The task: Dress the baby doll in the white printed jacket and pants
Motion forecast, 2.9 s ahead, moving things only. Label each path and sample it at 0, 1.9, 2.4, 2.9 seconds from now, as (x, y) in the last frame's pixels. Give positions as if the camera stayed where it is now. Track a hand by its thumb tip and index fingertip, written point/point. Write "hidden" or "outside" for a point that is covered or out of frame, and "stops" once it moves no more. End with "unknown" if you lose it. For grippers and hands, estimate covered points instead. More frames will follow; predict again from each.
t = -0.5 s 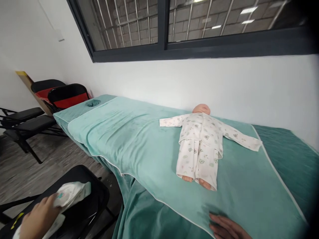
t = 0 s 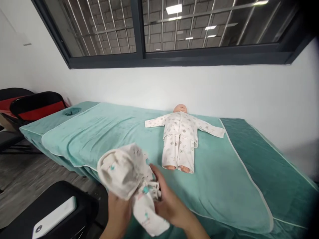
bundle of white baby clothes with teal print: (134, 186) (252, 169) stops

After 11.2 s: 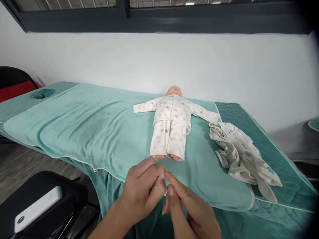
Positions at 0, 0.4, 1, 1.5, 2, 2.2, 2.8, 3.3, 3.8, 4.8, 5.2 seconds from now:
left hand: (161, 174)/(167, 181) (158, 174)/(167, 179) (161, 178)/(172, 172) (154, 165)/(167, 167) (151, 162)/(159, 155) (150, 167)/(157, 157) (169, 163)/(158, 160) (167, 94)/(165, 94) (169, 93)/(174, 93) (169, 97)/(174, 96) (170, 100)/(174, 98)
right hand: (168, 189)/(164, 173) (173, 188)/(164, 171) (178, 184)/(170, 176) (180, 179)/(172, 171) (142, 203)/(153, 170) (127, 212)/(147, 166) (128, 199)/(154, 163) (169, 101)/(166, 96) (171, 98)/(171, 93) (174, 102)/(174, 97) (174, 106)/(174, 101)

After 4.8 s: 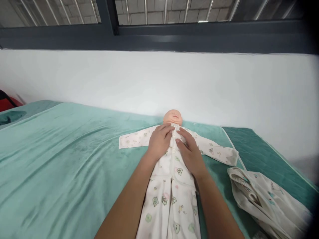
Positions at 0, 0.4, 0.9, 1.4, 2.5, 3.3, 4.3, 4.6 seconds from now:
white printed baby jacket: (173, 151) (174, 151) (174, 152) (174, 152) (175, 155) (175, 155) (175, 148) (172, 158)
left hand: (170, 132)/(177, 129) (171, 138)/(177, 133) (170, 137)/(177, 133) (170, 139)/(178, 135) (172, 148)/(174, 152) (172, 150)/(173, 154) (177, 153)/(181, 147) (178, 152)/(173, 153)
right hand: (178, 140)/(177, 132) (179, 149)/(177, 139) (178, 148)/(175, 138) (179, 148)/(180, 135) (178, 151)/(182, 137) (179, 151)/(183, 137) (177, 151)/(181, 150) (205, 147)/(203, 149)

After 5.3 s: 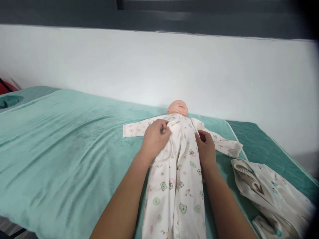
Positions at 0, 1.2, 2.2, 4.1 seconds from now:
white printed baby jacket: (167, 145) (155, 139) (150, 141) (150, 142)
baby doll: (177, 144) (177, 144) (177, 144) (184, 132)
left hand: (166, 129)/(165, 131) (157, 118)/(158, 117) (154, 124)/(163, 118) (139, 126)/(146, 124)
right hand: (195, 133)/(196, 131) (197, 122)/(193, 120) (197, 133)/(189, 121) (165, 114)/(163, 116)

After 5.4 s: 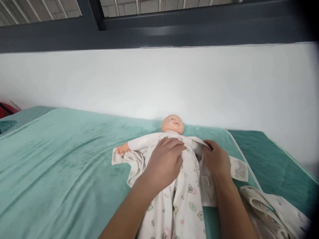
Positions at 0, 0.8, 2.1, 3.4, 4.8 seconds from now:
white printed baby jacket: (208, 179) (208, 182) (211, 185) stops
white printed baby pants: (177, 199) (177, 199) (177, 199) outside outside
baby doll: (173, 159) (167, 155) (163, 157) (167, 157) (167, 157)
left hand: (176, 152)/(185, 147) (200, 154)/(201, 151) (201, 150)/(202, 145) (161, 154)/(153, 156) (137, 212)/(139, 212)
right hand: (206, 146)/(203, 142) (209, 146)/(207, 142) (229, 147)/(224, 130) (170, 157)/(177, 163) (188, 204)/(189, 194)

